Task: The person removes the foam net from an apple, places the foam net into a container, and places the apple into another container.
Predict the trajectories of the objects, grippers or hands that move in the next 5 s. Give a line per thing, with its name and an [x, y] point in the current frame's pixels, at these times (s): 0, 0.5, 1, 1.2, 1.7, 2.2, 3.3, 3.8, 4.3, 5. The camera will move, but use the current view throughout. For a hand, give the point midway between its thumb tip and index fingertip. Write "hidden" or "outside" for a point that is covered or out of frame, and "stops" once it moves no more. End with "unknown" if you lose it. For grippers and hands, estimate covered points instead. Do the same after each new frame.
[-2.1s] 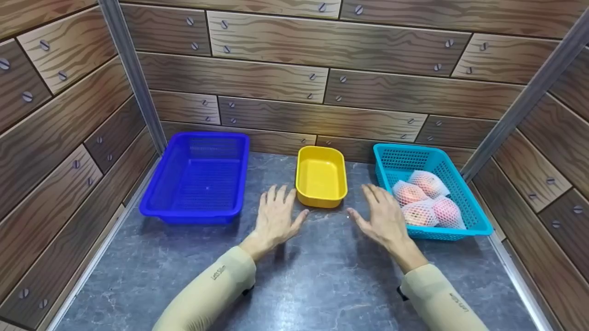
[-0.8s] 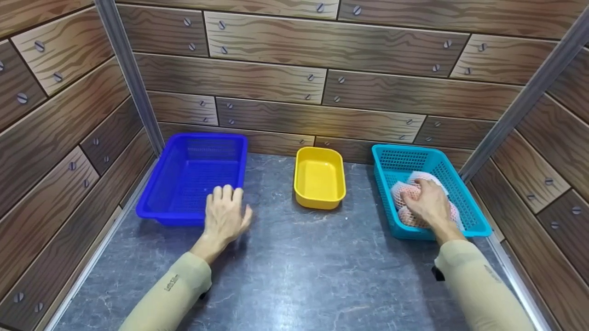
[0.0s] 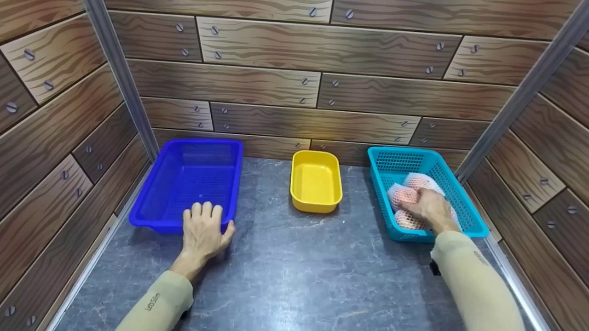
red apple: [402, 196] [401, 196] [402, 196] [402, 195] [407, 186] [412, 177] [366, 198] [337, 225] [320, 245] [319, 247]
white foam net: [400, 195] [399, 195] [400, 195] [400, 194] [405, 185] [409, 176] [362, 197] [334, 224] [318, 245] [316, 247]
right hand: [415, 201] [411, 202] [410, 201] [411, 199] [413, 191] [416, 182] [370, 201] [342, 225] [327, 244] [324, 250]

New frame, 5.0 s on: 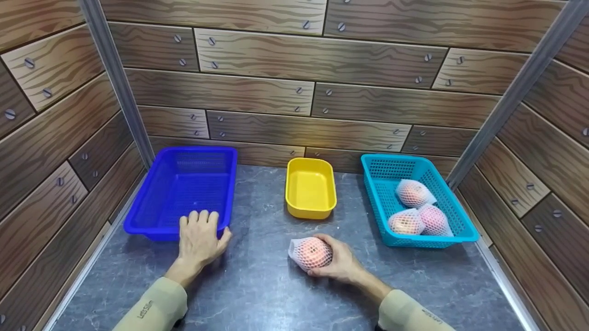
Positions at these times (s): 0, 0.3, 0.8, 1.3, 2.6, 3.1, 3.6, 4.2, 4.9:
red apple: [314, 253] [315, 251] [317, 239] [315, 234] [312, 236] [307, 242] [304, 244] [301, 247] [296, 246]
white foam net: [311, 253] [312, 251] [313, 239] [311, 233] [311, 237] [310, 243] [309, 245] stops
left hand: [232, 227] [233, 226] [252, 218] [286, 230] [311, 243] [318, 249] [314, 250] [314, 252] [310, 254]
right hand: [318, 256] [319, 252] [321, 242] [319, 236] [317, 240] [317, 244] [316, 247] [319, 250] [324, 250]

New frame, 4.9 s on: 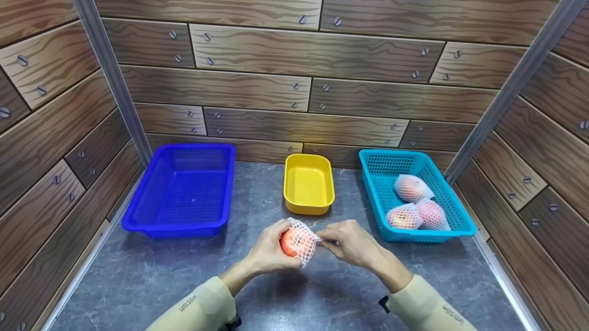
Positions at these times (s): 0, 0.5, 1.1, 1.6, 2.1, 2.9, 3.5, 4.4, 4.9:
red apple: [294, 242] [281, 237] [276, 237] [278, 237] [285, 238] [287, 238] [290, 240] [287, 236] [273, 222]
white foam net: [303, 241] [305, 234] [316, 202] [310, 182] [309, 167] [304, 181] [306, 188] stops
left hand: [308, 250] [299, 242] [293, 239] [295, 239] [301, 240] [302, 240] [307, 242] [305, 237] [290, 225]
right hand: [322, 245] [331, 236] [341, 212] [332, 193] [326, 178] [310, 196] [316, 189] [349, 195] [372, 206]

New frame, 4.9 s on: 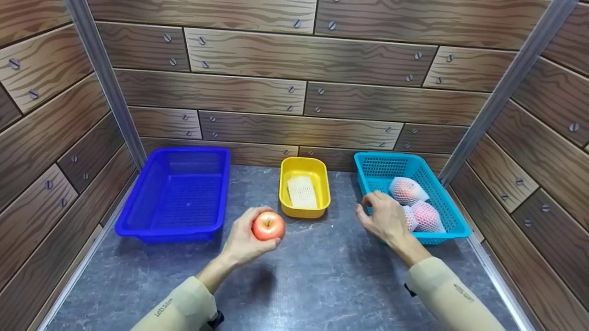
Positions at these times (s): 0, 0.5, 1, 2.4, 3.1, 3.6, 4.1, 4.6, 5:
red apple: [268, 226] [240, 206] [217, 190] [200, 193] stops
left hand: [285, 228] [257, 207] [233, 191] [212, 197] [214, 196] [215, 191] [223, 196] [225, 212] [226, 222]
right hand: [367, 209] [381, 219] [385, 227] stops

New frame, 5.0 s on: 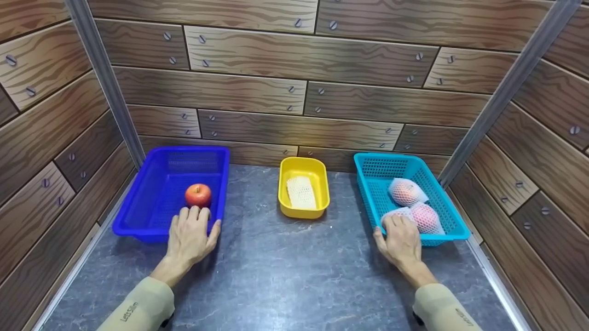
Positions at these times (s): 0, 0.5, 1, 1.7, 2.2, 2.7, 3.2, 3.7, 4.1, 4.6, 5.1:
red apple: [424, 218] [424, 218] [424, 218] [423, 214] [422, 215] [418, 213] [420, 203] [423, 195] [411, 190] [379, 200] [349, 214]
white foam net: [426, 219] [426, 219] [426, 219] [423, 213] [421, 214] [417, 212] [419, 202] [422, 194] [409, 189] [377, 199] [347, 213]
right hand: [387, 230] [387, 230] [397, 218] [433, 214] [430, 220] [425, 218] [426, 208] [428, 198] [413, 193] [381, 203] [351, 217]

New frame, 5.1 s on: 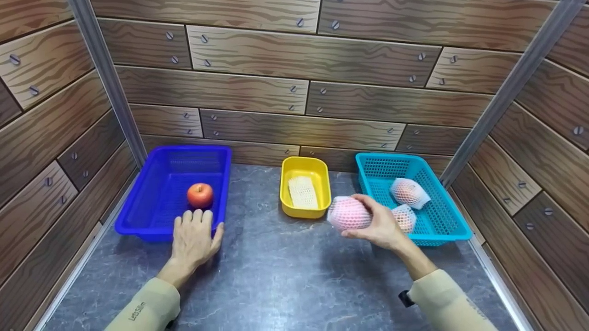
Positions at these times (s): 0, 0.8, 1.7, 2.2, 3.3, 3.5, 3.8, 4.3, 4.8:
red apple: [351, 214] [313, 246] [309, 254] [311, 243] [310, 230] [308, 231] [307, 232] [304, 234] [297, 238]
white foam net: [349, 213] [312, 246] [308, 254] [310, 243] [309, 230] [307, 231] [307, 232] [305, 234] [303, 239]
left hand: [226, 225] [226, 225] [227, 225] [227, 224] [284, 233] [293, 233] [300, 233] [304, 235] [305, 239]
right hand: [353, 217] [319, 248] [316, 255] [317, 245] [313, 232] [311, 233] [310, 234] [307, 238] [305, 241]

